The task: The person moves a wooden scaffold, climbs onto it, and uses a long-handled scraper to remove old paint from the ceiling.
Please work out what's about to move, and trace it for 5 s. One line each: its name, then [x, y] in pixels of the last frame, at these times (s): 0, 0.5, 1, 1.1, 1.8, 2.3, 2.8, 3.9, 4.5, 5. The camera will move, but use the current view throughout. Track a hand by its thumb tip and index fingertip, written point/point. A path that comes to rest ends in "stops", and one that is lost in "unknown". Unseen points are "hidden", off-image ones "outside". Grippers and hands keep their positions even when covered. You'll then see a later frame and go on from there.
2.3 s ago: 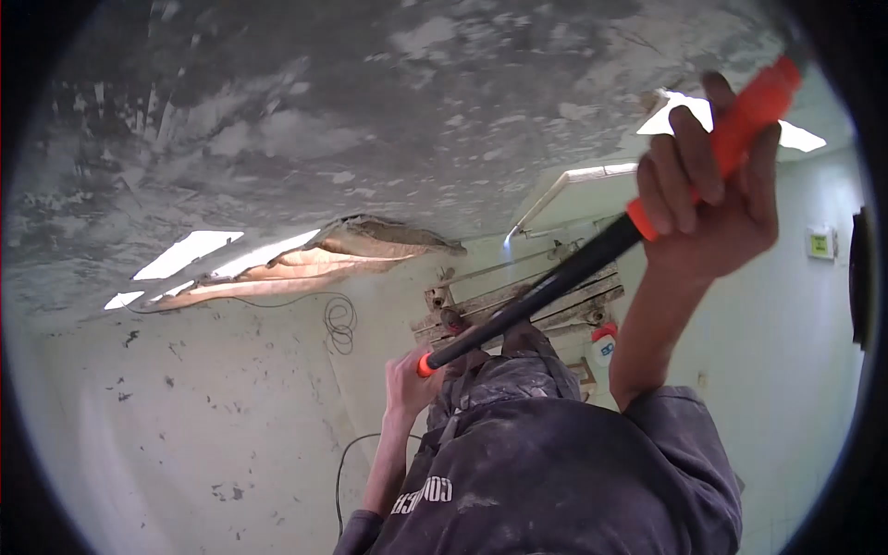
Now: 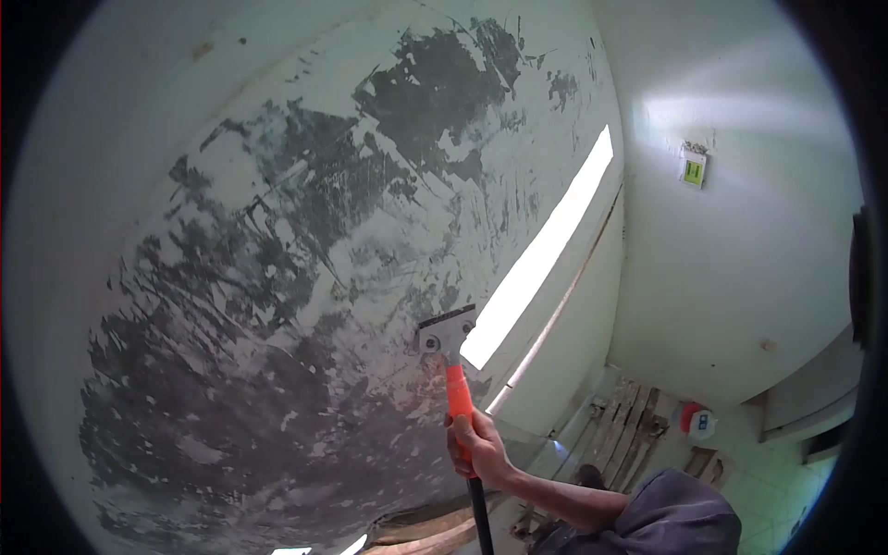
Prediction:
long-handled orange and black scraper: [469, 465] [483, 441] [490, 436] [490, 442] [491, 446] [514, 427] [539, 419] [551, 402] stops
left hand: outside/[487, 554] [473, 552]/[491, 542] [484, 551]/[501, 541] [492, 548]/[507, 539] [519, 531]/[532, 522] [542, 522]/[553, 514] [557, 491]/[566, 486] [599, 475]/[605, 474] [618, 477]/[623, 479] [620, 473]/[623, 477]
right hand: [461, 415]/[448, 425] [474, 385]/[467, 395] [475, 375]/[469, 378] [471, 385]/[467, 385] [459, 403]/[455, 393] [462, 389]/[462, 373] [480, 391]/[482, 373] [488, 377]/[488, 366] [489, 376]/[488, 376] [489, 377]/[486, 367]

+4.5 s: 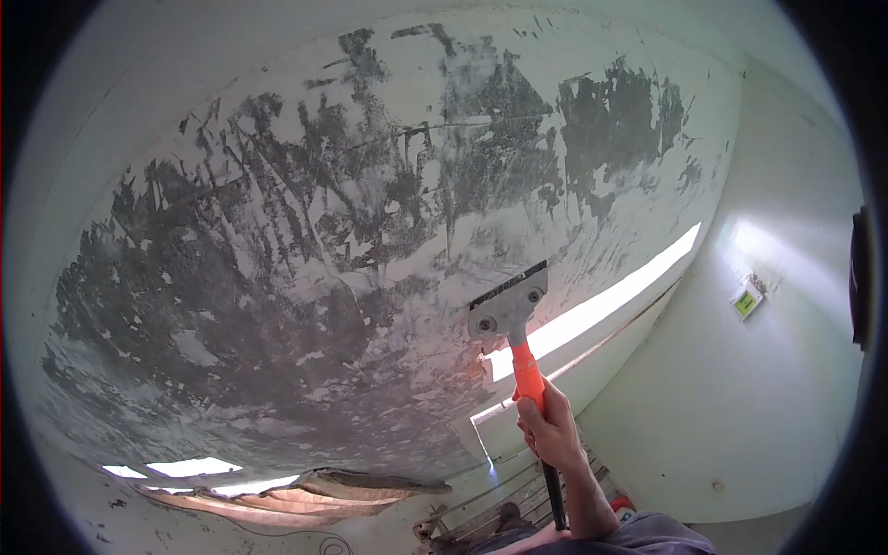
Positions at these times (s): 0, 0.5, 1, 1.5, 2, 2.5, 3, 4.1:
long-handled orange and black scraper: [541, 437] [540, 436] [544, 437] [544, 411] [508, 446] [518, 447] [507, 454] [481, 483]
left hand: [554, 533]/[556, 536] [557, 530]/[556, 535] [558, 501]/[555, 508] [568, 509]/[559, 520] [543, 514]/[548, 519] [513, 401]/[512, 353] [501, 378]/[493, 389] [458, 418]/[454, 420]
right hand: [523, 401]/[519, 399] [519, 400]/[518, 389] [524, 395]/[524, 385] [521, 370]/[518, 369] [504, 441]/[490, 436] [520, 468]/[513, 471] [510, 480]/[512, 477] [542, 552]/[535, 541]

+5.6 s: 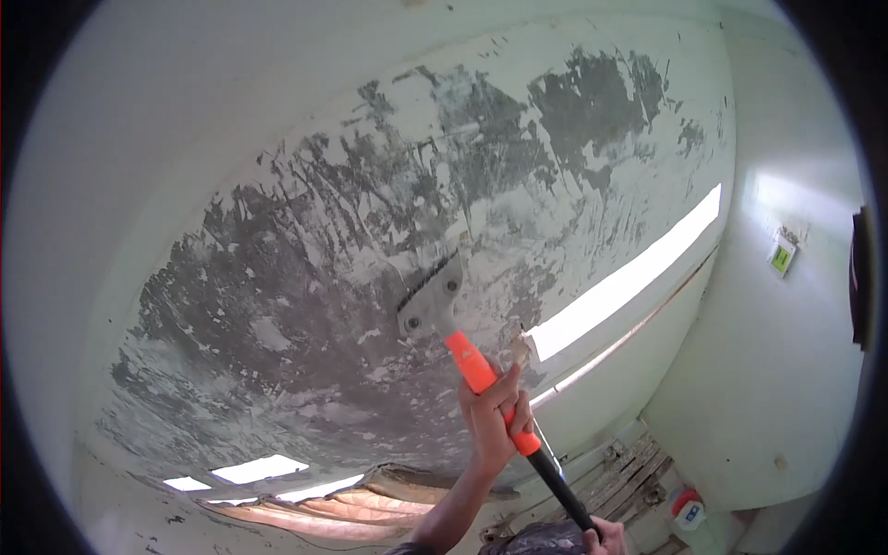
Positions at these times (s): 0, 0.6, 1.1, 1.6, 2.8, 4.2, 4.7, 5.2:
long-handled orange and black scraper: [527, 444] [527, 436] [532, 428] [532, 429] [555, 422] [653, 355] [683, 305] [687, 280]
left hand: [514, 369]/[497, 381] [514, 360]/[498, 373] [524, 359]/[510, 372] [520, 344]/[504, 364] [541, 340]/[525, 360] [602, 283]/[587, 304] [615, 250]/[601, 268] [622, 233]/[606, 250]
right hand: [588, 528]/[582, 525] [583, 517]/[577, 514] [584, 505]/[584, 514] [582, 513]/[585, 531] [602, 506]/[605, 522] [730, 424]/[745, 433] [789, 354]/[793, 359] [795, 326]/[799, 321]

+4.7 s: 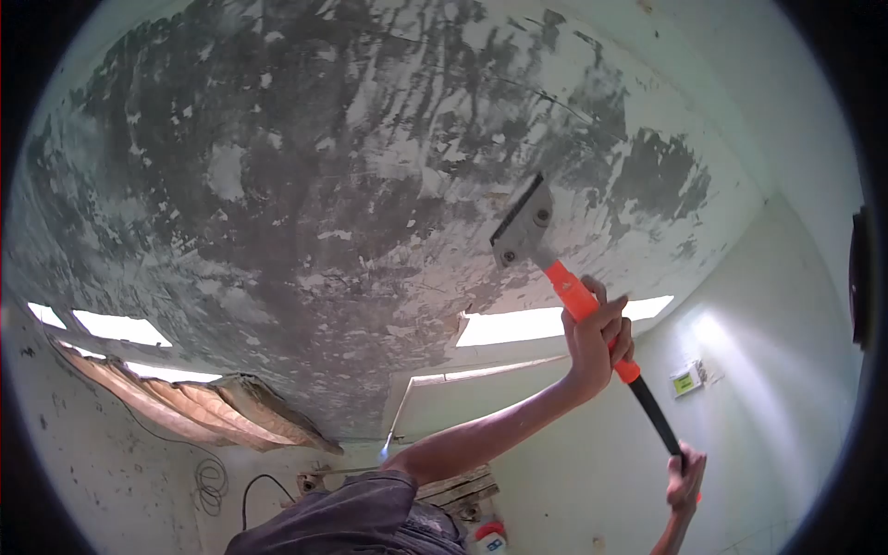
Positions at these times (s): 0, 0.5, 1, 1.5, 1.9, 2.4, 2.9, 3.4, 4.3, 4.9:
long-handled orange and black scraper: [627, 370] [638, 353] [634, 360] [528, 391] [496, 397] [443, 392] [444, 388] [444, 400] [466, 381] [453, 402]
left hand: [621, 298]/[599, 304] [633, 289]/[611, 293] [642, 289]/[619, 291] [577, 302]/[549, 303] [562, 289]/[533, 286] [530, 292]/[498, 280] [548, 257]/[517, 243] [520, 269]/[500, 253] [557, 244]/[537, 223] [563, 244]/[540, 218]
right hand: [679, 455]/[679, 461] [691, 438]/[694, 436] [667, 455]/[671, 448] [520, 501]/[511, 521] [479, 521]/[466, 542] [410, 535]/outside [401, 536]/outside [419, 551]/outside [406, 549]/outside outside

